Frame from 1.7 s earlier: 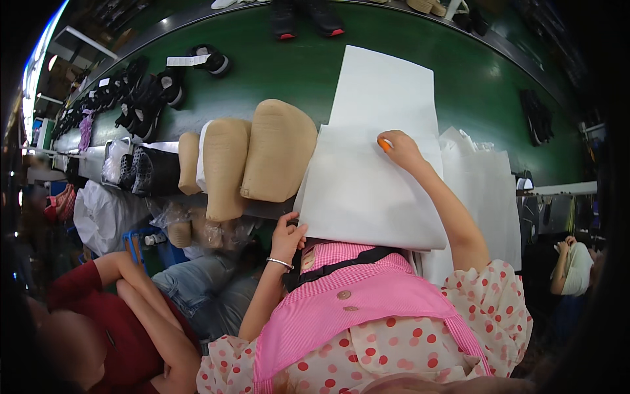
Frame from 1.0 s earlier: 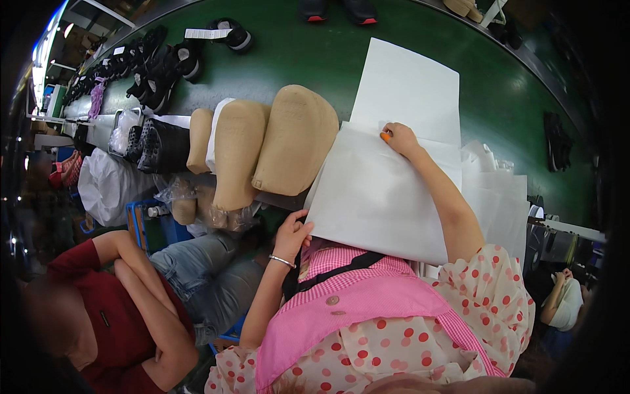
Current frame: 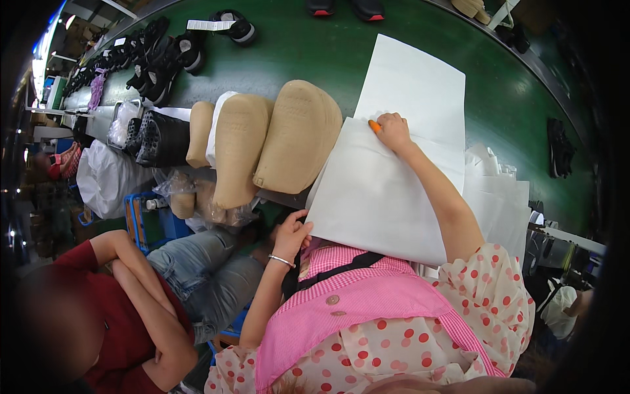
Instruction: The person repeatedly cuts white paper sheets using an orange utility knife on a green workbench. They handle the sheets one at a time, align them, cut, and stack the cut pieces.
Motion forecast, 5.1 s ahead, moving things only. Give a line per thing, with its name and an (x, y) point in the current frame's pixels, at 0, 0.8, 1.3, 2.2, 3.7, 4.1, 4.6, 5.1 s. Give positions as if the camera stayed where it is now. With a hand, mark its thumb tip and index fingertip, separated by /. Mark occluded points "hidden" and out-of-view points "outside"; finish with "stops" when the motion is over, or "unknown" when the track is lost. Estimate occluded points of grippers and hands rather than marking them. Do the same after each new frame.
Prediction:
white paper sheet: (388, 189) (385, 189) (385, 192) (392, 191) (401, 175) (398, 179) (405, 179) (405, 181)
left hand: (311, 224)/(308, 213) (307, 224)/(308, 226) (312, 218)/(311, 223) (314, 211)/(313, 217) (348, 212)/(359, 200) (345, 212)/(356, 197) (348, 208)/(360, 194) (350, 211)/(363, 199)
right hand: (374, 126)/(379, 127) (379, 121)/(382, 121) (362, 140)/(364, 120) (431, 254)/(439, 234) (459, 240)/(459, 230) (450, 242)/(456, 225) (468, 244)/(469, 233) (475, 247)/(475, 236)

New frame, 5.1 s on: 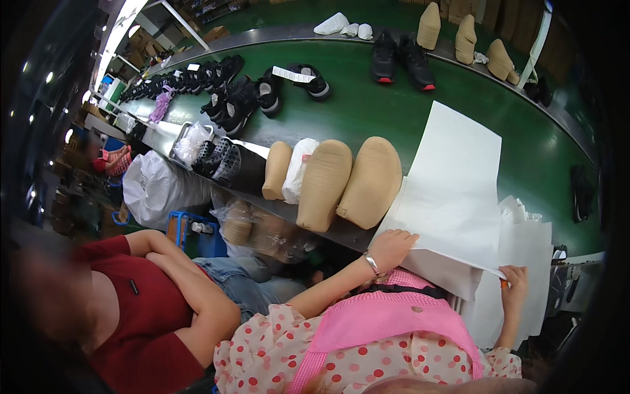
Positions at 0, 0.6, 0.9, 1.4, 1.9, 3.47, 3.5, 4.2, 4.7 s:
white paper sheet: (449, 223) (456, 228) (483, 227) (579, 290) (515, 276) (517, 261) stops
white paper sheet: hidden hidden hidden (497, 211) (497, 211) (486, 201) (486, 201) (471, 210) (465, 210)
left hand: (404, 245)/(416, 236) (404, 244)/(417, 231) (413, 229)/(426, 221) (540, 229)/(559, 229) (446, 262)/(465, 244) (414, 250)/(422, 238) (414, 251)/(421, 239) (402, 263)/(411, 252) (398, 252)/(404, 242)
right hand: (504, 278)/(504, 268) (509, 277)/(508, 263) (527, 265)/(527, 248) unknown

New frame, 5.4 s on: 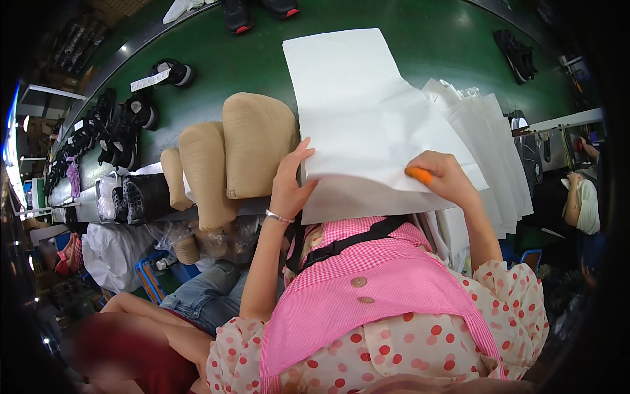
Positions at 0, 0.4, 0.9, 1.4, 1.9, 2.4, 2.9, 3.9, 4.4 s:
white paper sheet: (364, 128) (387, 178) (392, 126) (367, 132) (369, 155) (366, 164) (370, 162) (395, 145) (392, 148)
left hand: (318, 176)/(311, 145) (325, 177)/(332, 160) (316, 189)/(316, 197) (304, 192)/(308, 193) (298, 192)/(302, 194) (301, 214)/(300, 215) (304, 224)/(290, 198) (319, 212)/(325, 198) (311, 202)/(318, 190)
right hand: (413, 174)/(410, 170) (454, 221)/(452, 217) (530, 119)/(520, 106) (455, 159)/(443, 162) (449, 187)/(448, 192) (450, 207)/(452, 213) (450, 208)/(449, 213) (380, 211)/(380, 183) (414, 197)/(404, 179)

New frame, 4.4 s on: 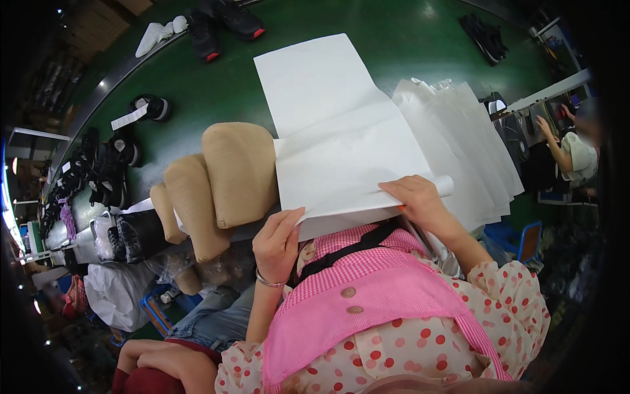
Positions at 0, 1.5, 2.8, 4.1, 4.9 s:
white paper sheet: (354, 167) (492, 193) (485, 168) (455, 167) (455, 167)
white paper sheet: hidden (346, 141) (346, 141) (346, 141) (326, 116)
left hand: (296, 222)/(301, 209) (460, 128)/(475, 124) (485, 116)/(494, 115) (362, 214)/(372, 189) (316, 168)/(326, 150)
right hand: (398, 201)/(386, 185) (548, 262)/(558, 244) (528, 225)/(525, 219) (451, 240)/(453, 235) (452, 237)/(452, 224)

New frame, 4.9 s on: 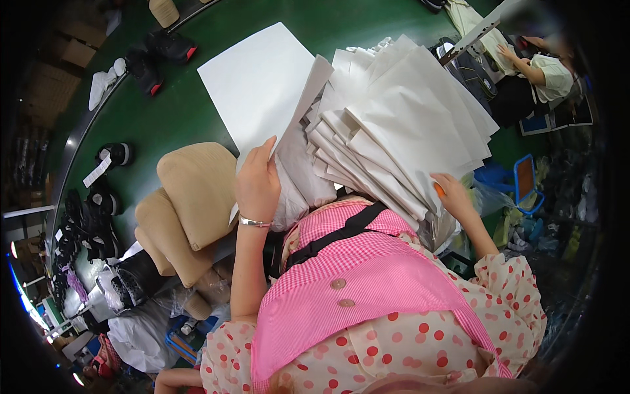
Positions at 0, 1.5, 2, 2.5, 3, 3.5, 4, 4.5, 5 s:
white paper sheet: (418, 123) (403, 120) (393, 119) (410, 124) stops
white paper sheet: (268, 108) (262, 108) (261, 104) (291, 124) (283, 133) (281, 131) (281, 131) (280, 128) (286, 126)
left hand: (270, 159)/(273, 139) (275, 172)/(277, 147) (265, 169)/(265, 136) (311, 212)/(308, 188) (257, 226)/(245, 214) (258, 228)/(264, 225) (250, 227)/(265, 223) (257, 224)/(266, 222) (268, 227)/(247, 206)
right hand: (436, 189)/(432, 177) (355, 144)/(349, 121) (383, 114)/(384, 92) (364, 160)/(362, 138) (300, 190)/(291, 172) (294, 189)/(294, 181) (288, 190)/(289, 181) (288, 179)/(288, 177) (344, 138)/(340, 134)

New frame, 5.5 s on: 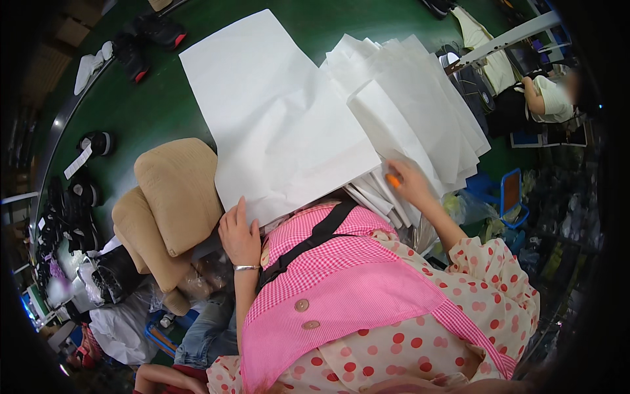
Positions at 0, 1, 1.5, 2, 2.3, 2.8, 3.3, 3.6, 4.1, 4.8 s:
white paper sheet: (396, 133) (367, 120) stops
white paper sheet: (281, 123) (269, 130) (269, 130) (263, 128) (263, 130) (268, 124) (249, 113) (254, 111) (256, 116) (262, 130)
left hand: (254, 224)/(241, 199) (268, 223)/(253, 198) (266, 220)/(256, 200) (265, 219)/(253, 201) (261, 214)/(238, 191) (230, 204)/(213, 185) (230, 184)/(228, 180) (232, 184)/(220, 178) (264, 186)/(258, 177) (262, 193)/(272, 198)
right hand: (391, 178)/(391, 160) (376, 138)/(373, 121) (339, 170)/(335, 146) (332, 157)/(330, 149) (335, 146)/(331, 139) (363, 116)/(352, 110) (306, 149)/(293, 128) (309, 137)/(312, 133) (307, 155)/(321, 150) (291, 198)/(283, 186)

